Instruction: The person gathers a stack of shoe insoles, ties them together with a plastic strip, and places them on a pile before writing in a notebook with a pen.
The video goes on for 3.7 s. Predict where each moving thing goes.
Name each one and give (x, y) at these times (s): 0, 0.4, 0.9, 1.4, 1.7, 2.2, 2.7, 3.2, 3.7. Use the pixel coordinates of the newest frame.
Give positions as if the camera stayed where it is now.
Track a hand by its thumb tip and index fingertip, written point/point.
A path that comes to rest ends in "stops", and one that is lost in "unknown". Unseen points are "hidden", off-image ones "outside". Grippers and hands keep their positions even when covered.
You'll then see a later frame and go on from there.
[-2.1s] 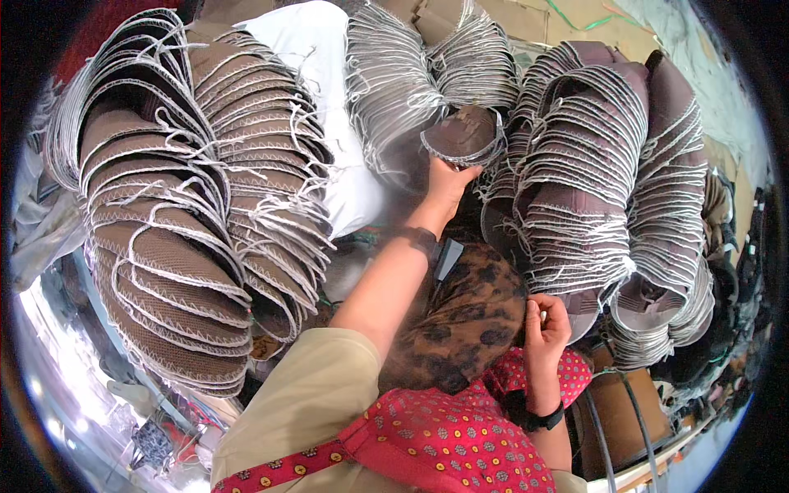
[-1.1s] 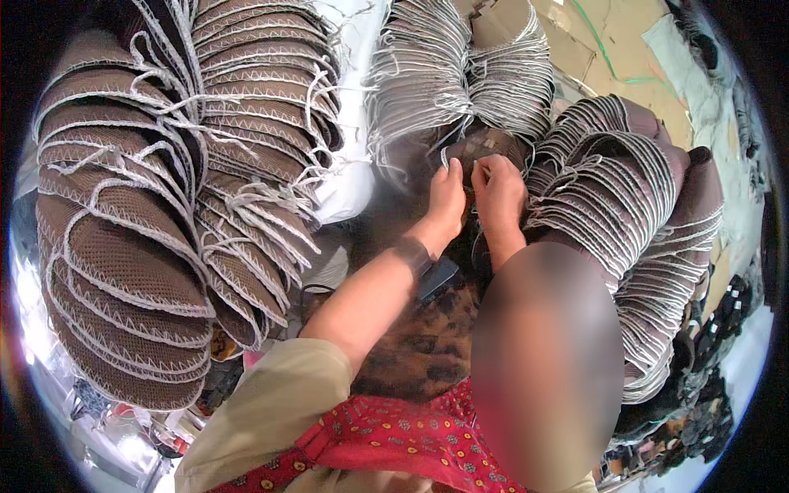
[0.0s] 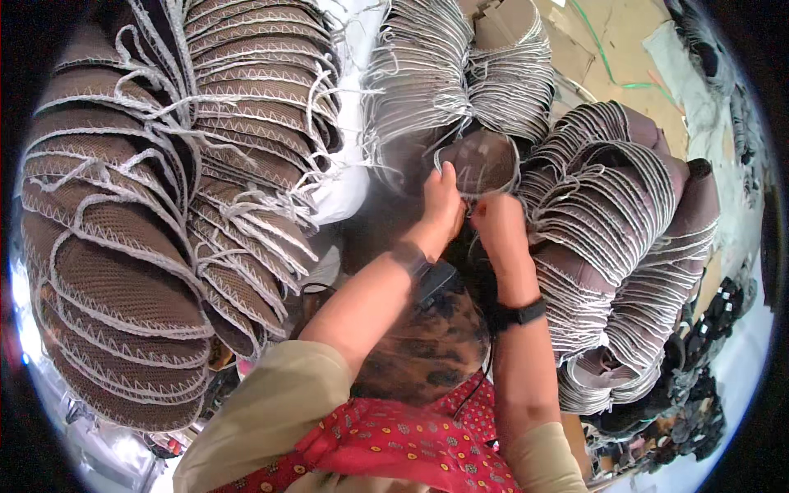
small white chalk stick: hidden (480, 225) (425, 144) (423, 182) (409, 196) (455, 217) (462, 445) outside hidden
left hand: (449, 158)/(460, 159) (404, 178)/(402, 180) (380, 166)/(389, 174) (381, 170)/(392, 167) (379, 169)/(390, 168) (375, 166)/(392, 167) (441, 478)/(468, 465) outside (462, 344)/(466, 334)
right hand: (480, 211)/(484, 206) (485, 231)/(488, 226) (433, 156)/(434, 149) (419, 186)/(423, 183) (419, 195)/(420, 191) (466, 231)/(468, 227) (473, 454)/(474, 450) outside outside

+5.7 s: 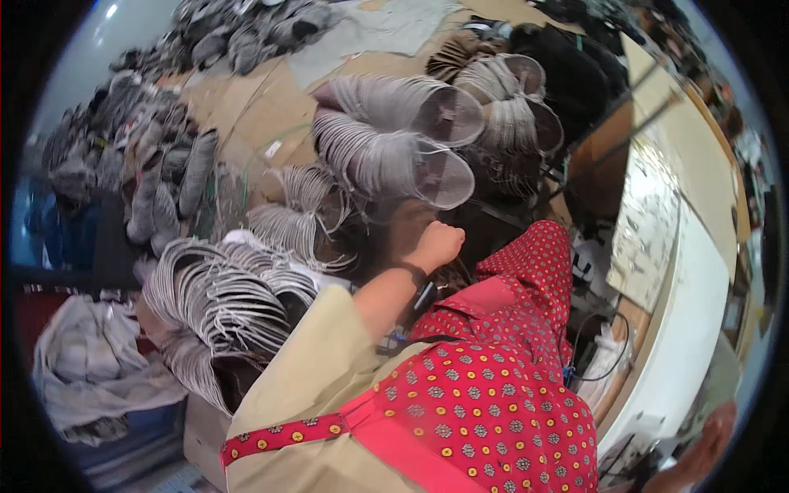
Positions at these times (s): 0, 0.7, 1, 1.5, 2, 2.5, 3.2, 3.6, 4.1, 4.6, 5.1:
pink notebook: hidden hidden hidden hidden hidden outside outside outside outside (648, 350) (648, 345)
left hand: (460, 241)/(458, 243) (428, 236)/(422, 243) (444, 240)/(444, 235) (470, 228)/(469, 206) (482, 217)/(478, 200) (529, 247)/(525, 242) (573, 440)/(566, 438) outside (636, 446)/(648, 437) (669, 312)/(669, 305) (667, 305)/(675, 299)
right hand: (723, 403)/(739, 382) (498, 206)/(498, 195) (628, 264)/(635, 245) (623, 371)/(649, 359) (626, 364)/(643, 356) outside outside outside outside outside outside

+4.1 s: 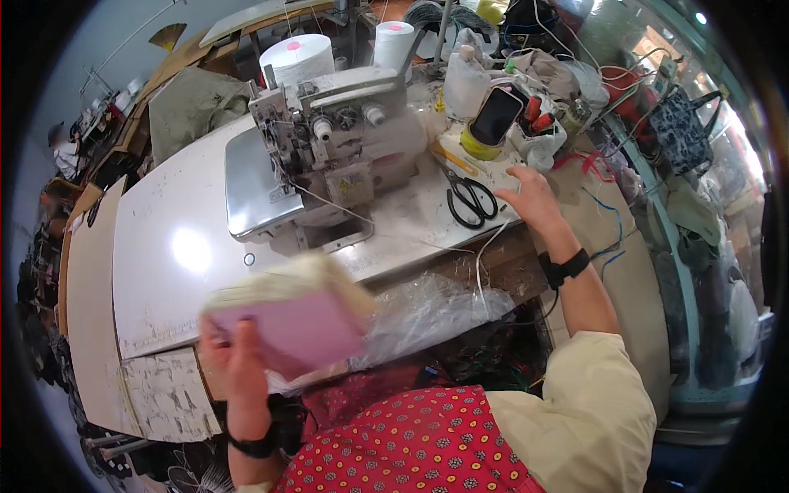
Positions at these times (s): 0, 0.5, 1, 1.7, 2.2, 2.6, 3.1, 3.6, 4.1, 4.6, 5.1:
pink notebook: (293, 320) (210, 300) (208, 303) (208, 309) (210, 311) (208, 315) stops
red and black screwdriver: (533, 108) (533, 108) (533, 108) (538, 96) (533, 106) (572, 74) (550, 113) stops
left hand: (241, 322)/(225, 299) (175, 298)/(173, 295) (174, 309)/(165, 298) (175, 310)/(167, 300) stops
right hand: (497, 188)/(502, 179) (593, 172)/(596, 172) (525, 112)/(537, 99) (537, 94)/(543, 98) (527, 114)/(534, 110) (571, 76)/(573, 73) (543, 112)/(550, 116) (530, 117)/(535, 110) (558, 91)/(561, 86) (521, 103)/(524, 95) (524, 125)/(522, 127)

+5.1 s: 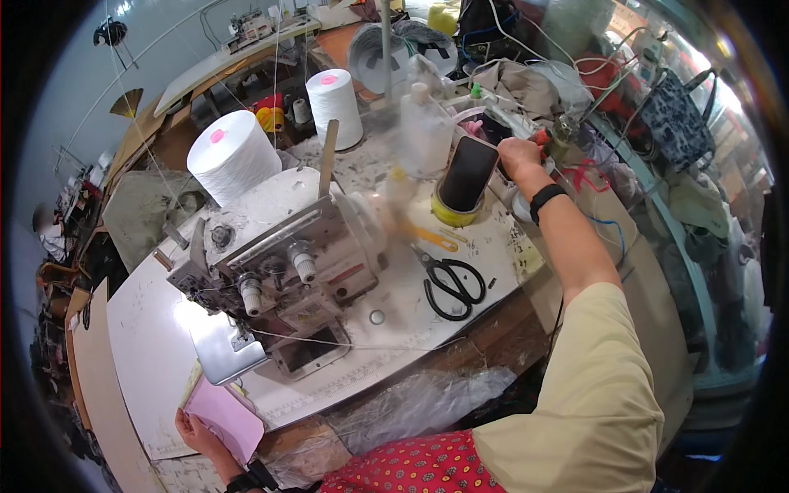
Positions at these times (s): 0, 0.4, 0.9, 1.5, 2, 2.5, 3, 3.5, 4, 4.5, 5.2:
pink notebook: (223, 414) (227, 417) (227, 413) (229, 406) (233, 401) (235, 399) (235, 399) (241, 396) (238, 402) stops
blue pen: hidden hidden hidden hidden (525, 141) (372, 398) (227, 390) (191, 363) (211, 376) (211, 363) (212, 364)
left hand: (190, 415)/(180, 407) (192, 416)/(181, 407) (193, 415)/(182, 405) (193, 412)/(182, 403) (195, 409)/(185, 399) (264, 429)/(259, 413) (279, 470)/(287, 474) (235, 406)/(214, 402) (226, 418)/(212, 413) stops
right hand: (511, 156)/(509, 157) (525, 145)/(528, 143) (495, 153)/(501, 153) (497, 162)/(501, 165) (527, 126)/(532, 132) (366, 359)/(362, 346) (208, 391)/(201, 383) (185, 376)/(191, 377) (207, 387)/(211, 385) (206, 377)/(213, 376) (209, 377)/(215, 376)

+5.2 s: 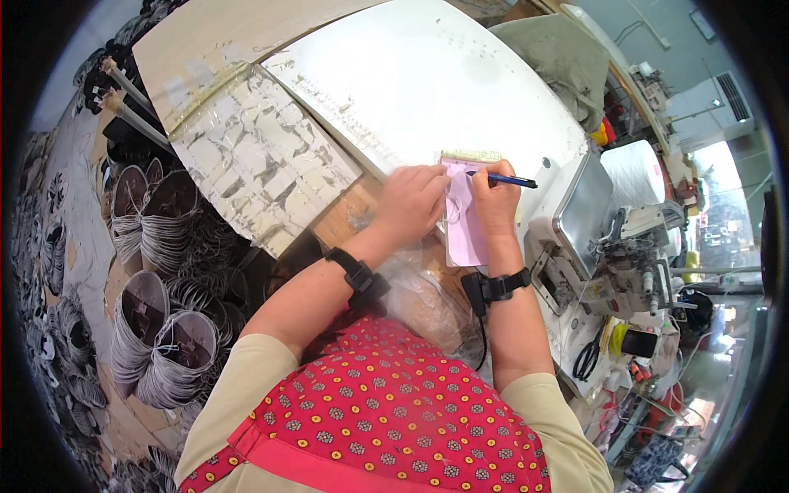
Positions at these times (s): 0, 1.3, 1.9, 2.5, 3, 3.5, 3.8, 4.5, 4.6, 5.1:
pink notebook: (465, 212) (464, 213) (451, 184) (434, 212) (483, 285) (489, 296) (536, 336) (615, 413) (603, 417) (596, 404)
blue pen: (504, 179) (504, 180) (518, 274) (637, 369) (625, 357) hidden hidden hidden hidden hidden
left hand: (441, 194)/(448, 180) (438, 195)/(446, 183) (439, 160)/(434, 134) (451, 185)/(443, 173) (509, 281)/(498, 272) (509, 293)/(503, 282) (546, 308)/(540, 305) (415, 158)/(418, 150) (412, 152)/(414, 143) (416, 159)/(417, 150)
right hand: (480, 170)/(484, 177) (481, 171)/(484, 177) (499, 249)/(499, 236) (634, 371)/(638, 376) (623, 359)/(625, 360) (641, 370)/(639, 372) (554, 377)/(570, 350) (607, 420)/(607, 416) (595, 424)/(594, 420) (590, 425)/(591, 426)

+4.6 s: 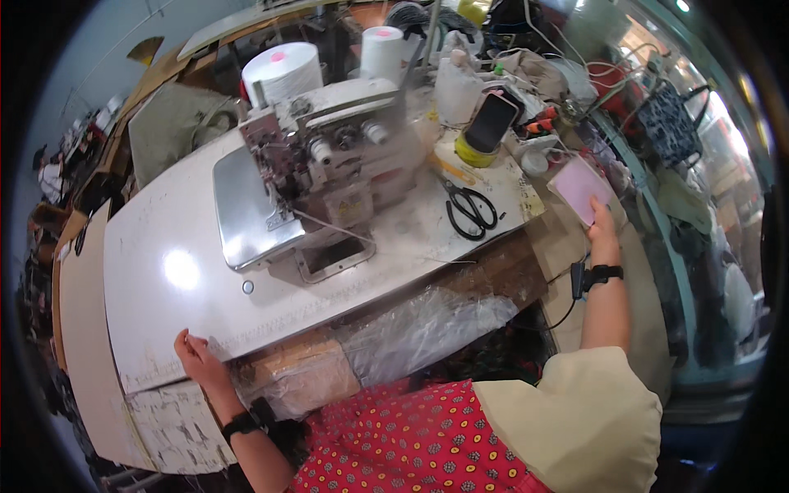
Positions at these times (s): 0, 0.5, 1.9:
pink notebook: (579, 190) (557, 197) (557, 197)
blue plastic strip: (606, 222) (606, 220) (619, 169)
left hand: (191, 335)/(188, 328) (196, 335)/(192, 328) (197, 318)/(199, 312)
right hand: (590, 194)/(585, 191) (587, 202)/(589, 199) (639, 174)/(639, 169)

